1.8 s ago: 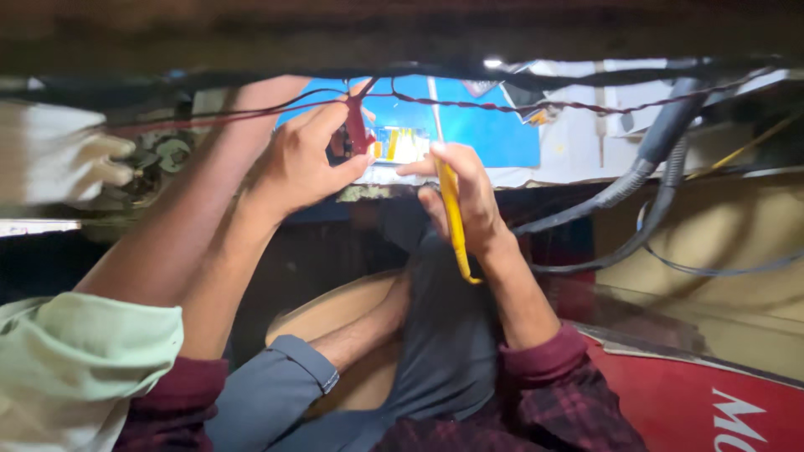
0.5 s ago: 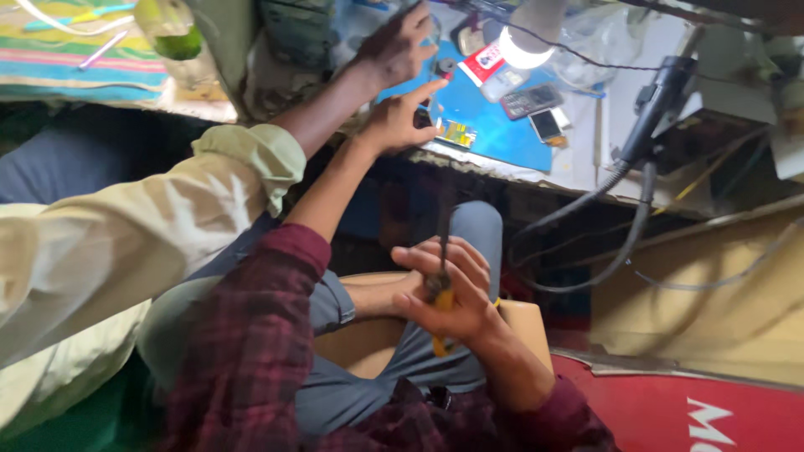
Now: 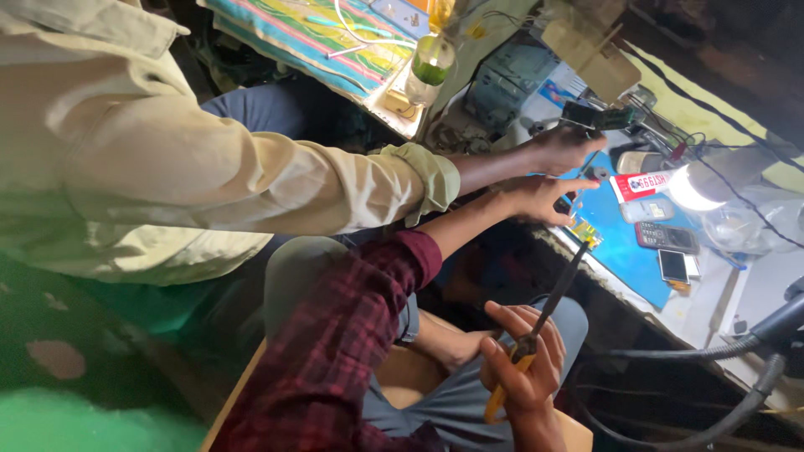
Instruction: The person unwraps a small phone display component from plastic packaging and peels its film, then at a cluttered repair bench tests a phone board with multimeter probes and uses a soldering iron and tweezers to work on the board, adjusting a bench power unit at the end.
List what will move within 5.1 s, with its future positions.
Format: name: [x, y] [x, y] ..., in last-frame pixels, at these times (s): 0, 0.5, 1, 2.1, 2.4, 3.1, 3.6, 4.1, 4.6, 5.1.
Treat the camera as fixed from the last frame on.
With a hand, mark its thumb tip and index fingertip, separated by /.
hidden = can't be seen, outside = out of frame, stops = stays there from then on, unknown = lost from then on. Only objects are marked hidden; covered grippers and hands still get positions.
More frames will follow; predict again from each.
yellow soldering iron: [529, 343] [531, 347] [539, 371] [516, 354] stops
phone board with attached display: [579, 229] [581, 229] [578, 229] [572, 239] [574, 242] [571, 244] stops
left hand: [577, 230]/[609, 184] [575, 224]/[612, 182] [580, 229]/[612, 185] [556, 238]/[580, 204] [555, 240]/[583, 202] [554, 242]/[577, 208] [557, 245]/[585, 210] [554, 245]/[584, 212] [554, 247]/[580, 216] [591, 225]/[611, 191]
right hand: [480, 335]/[491, 332] [481, 348]/[492, 343] [488, 372]/[503, 370] [492, 357]/[502, 344] [490, 365]/[502, 353] [491, 363]/[503, 349] [490, 365]/[502, 348] [488, 367]/[502, 349] [491, 364]/[507, 346] [492, 364]/[509, 346]

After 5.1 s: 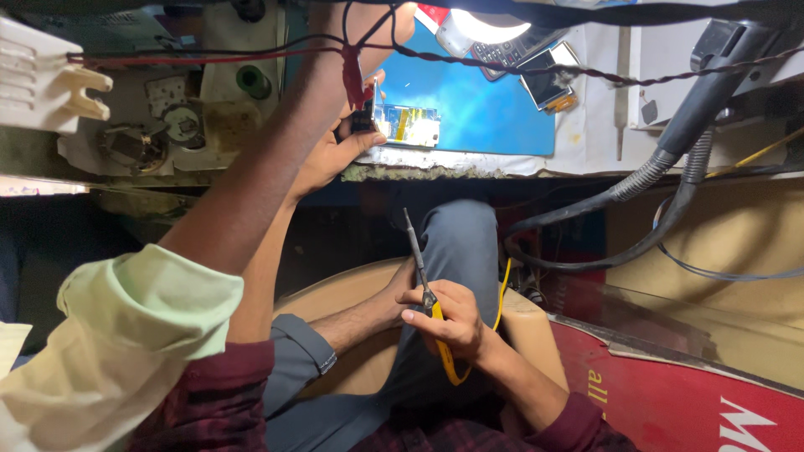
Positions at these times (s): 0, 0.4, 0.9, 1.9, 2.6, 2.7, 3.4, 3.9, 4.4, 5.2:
yellow soldering iron: [430, 299] [431, 298] [430, 298] [430, 298] [432, 296] [432, 296] [446, 280] [492, 283] [803, 206] outside
phone board with attached display: [401, 124] [401, 124] [401, 124] [400, 125] [400, 126] [400, 126] [392, 122] [392, 119] [390, 118] [355, 81]
left hand: [408, 75]/outside [411, 62]/outside [409, 55]/outside [383, 142]/[381, 72] [383, 142]/[381, 75] [385, 142]/[381, 76] [375, 122]/[359, 55] [369, 118]/[352, 62] [374, 114]/[352, 63] [405, 105]/[400, 54]
right hand: [410, 316]/[404, 312] [410, 312]/[404, 310] [411, 316]/[404, 309] [410, 316]/[405, 310] [409, 313]/[407, 308] [409, 312]/[407, 308] [431, 297]/[427, 294] [464, 291]/[469, 294] [732, 163]/outside [787, 82]/outside

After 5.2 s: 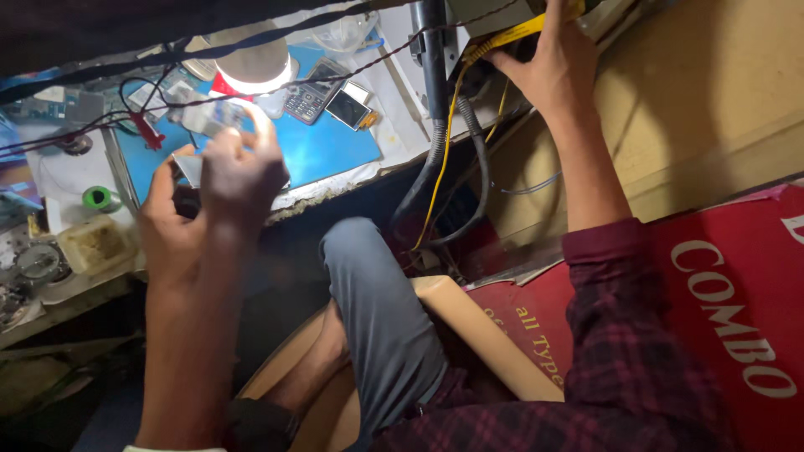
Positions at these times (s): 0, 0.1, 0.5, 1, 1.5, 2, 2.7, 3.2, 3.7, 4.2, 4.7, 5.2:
yellow soldering iron: [568, 13] [570, 9] [585, 56] [546, 208] [449, 239] [429, 239] [427, 235] [425, 232] [428, 232] [429, 232] [425, 231] [314, 289]
phone board with attached display: [191, 168] [208, 171] [228, 181] [233, 181] [239, 181] [239, 184] [241, 180] [208, 181] [155, 166] stops
blue phone board with silver shields: hidden [297, 162] [297, 162] [297, 162] [297, 162] [297, 162] [297, 162] [297, 162] [297, 162] [294, 172] [251, 181] [243, 177]
left hand: [247, 171]/[221, 134] [232, 182]/[201, 146] [220, 179]/[179, 147] [224, 182]/[179, 145] [226, 183]/[181, 147] [224, 185]/[181, 143] [235, 204]/[215, 163] [212, 206]/[202, 172] [292, 171]/[317, 152] [275, 182]/[274, 168] [250, 203]/[228, 177] [308, 304]/[322, 266]
right hand: [493, 56]/outside [497, 54]/outside [500, 74]/[554, 22] [477, 223]/[516, 196] [400, 280]/[420, 239] [390, 275]/[402, 238] [389, 270]/[403, 236] [389, 268]/[403, 234] [388, 268]/[402, 234] [390, 266]/[403, 234] [388, 269]/[401, 237] [316, 342]/[312, 325]

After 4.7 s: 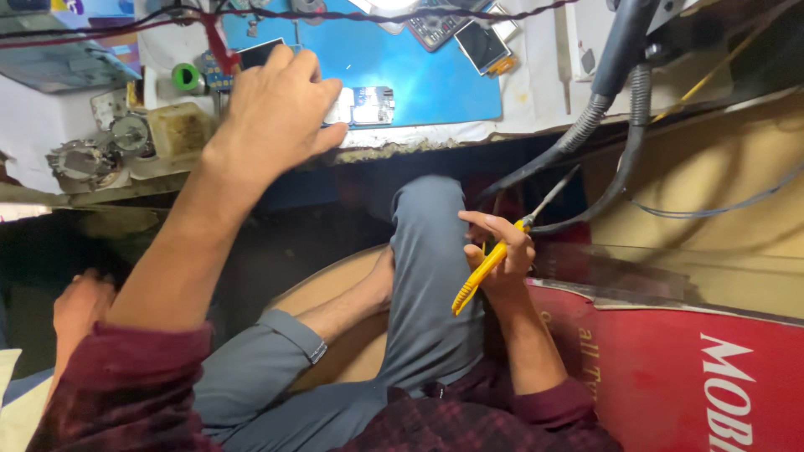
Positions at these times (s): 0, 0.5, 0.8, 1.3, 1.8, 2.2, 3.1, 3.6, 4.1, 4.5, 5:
yellow soldering iron: [521, 223] [380, 251] [364, 231] [481, 200] [663, 117] [754, 40] outside outside hidden hidden hidden
left hand: [342, 128]/[327, 93] [369, 267]/[395, 237] [344, 224]/[365, 205] [374, 345]/[361, 353] [312, 394]/[340, 382] [318, 386]/[340, 370] [325, 396]/[344, 390] [325, 405]/[346, 391] outside/[349, 443] outside [405, 443]/[375, 411]
right hand: [463, 249]/[491, 220] [365, 299]/[366, 284] [386, 287]/[366, 261] [492, 260]/[512, 213] [637, 182]/[673, 156] [716, 117]/[759, 85] outside outside [667, 105]/[690, 86] [347, 403]/[311, 367] [329, 388]/[331, 401]

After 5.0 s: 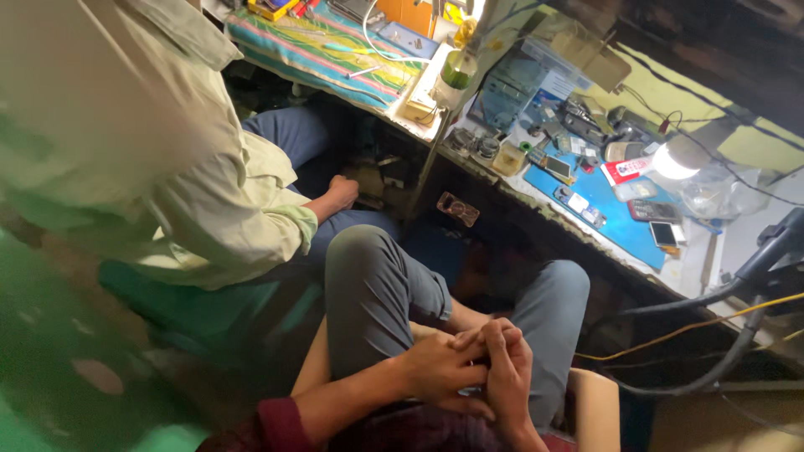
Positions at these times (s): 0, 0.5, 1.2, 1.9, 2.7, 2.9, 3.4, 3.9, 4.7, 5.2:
left hand: [489, 420]/[483, 380] [490, 418]/[491, 378] [486, 405]/[485, 372] [491, 408]/[487, 362] [431, 325]/[424, 270] [392, 293]/[385, 259] [388, 283]/[386, 252] [386, 309]/[387, 276] [373, 324]/[388, 300] [407, 325]/[412, 306]
right hand: [494, 323]/[480, 337] [495, 322]/[479, 337] [483, 334]/[470, 330] [479, 325]/[475, 309] [779, 362]/[802, 355] [785, 363]/outside outside outside [742, 322]/[771, 321] [722, 327]/[776, 319]

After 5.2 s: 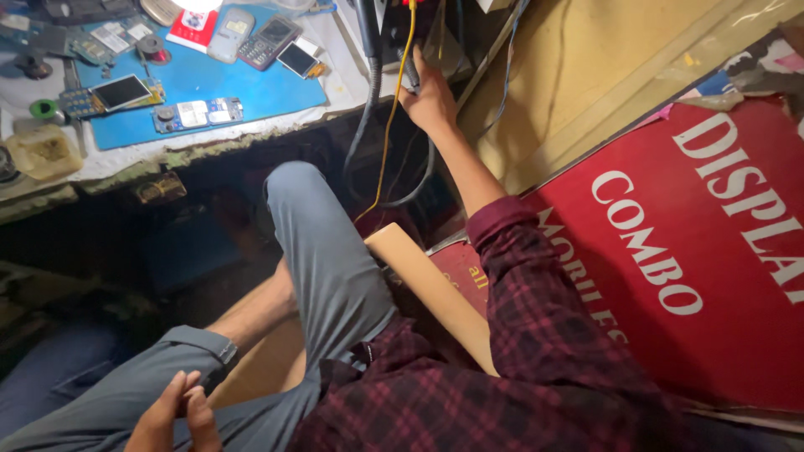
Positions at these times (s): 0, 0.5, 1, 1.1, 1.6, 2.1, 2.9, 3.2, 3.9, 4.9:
black hot air gun: [369, 18] [369, 18] outside outside outside [241, 165] [136, 198] [174, 188] [236, 144] [303, 137]
left hand: [197, 395]/[177, 379] [203, 387]/[198, 372] [213, 383]/[210, 369] [214, 386]/[212, 369] [234, 373]/[235, 360] [284, 244]/[285, 200] [238, 189]/[207, 184] [248, 197]/[207, 193] [318, 187]/[263, 161] [343, 172]/[312, 153]
right hand: [399, 83]/[417, 41] [364, 63]/[385, 33] [367, 32]/[361, 33] [368, 32]/[360, 33] [363, 36]/[353, 42] [319, 199]/[313, 168] [357, 178]/[347, 169] [437, 77]/[436, 69] [429, 53]/[429, 45] [406, 39]/[424, 20]

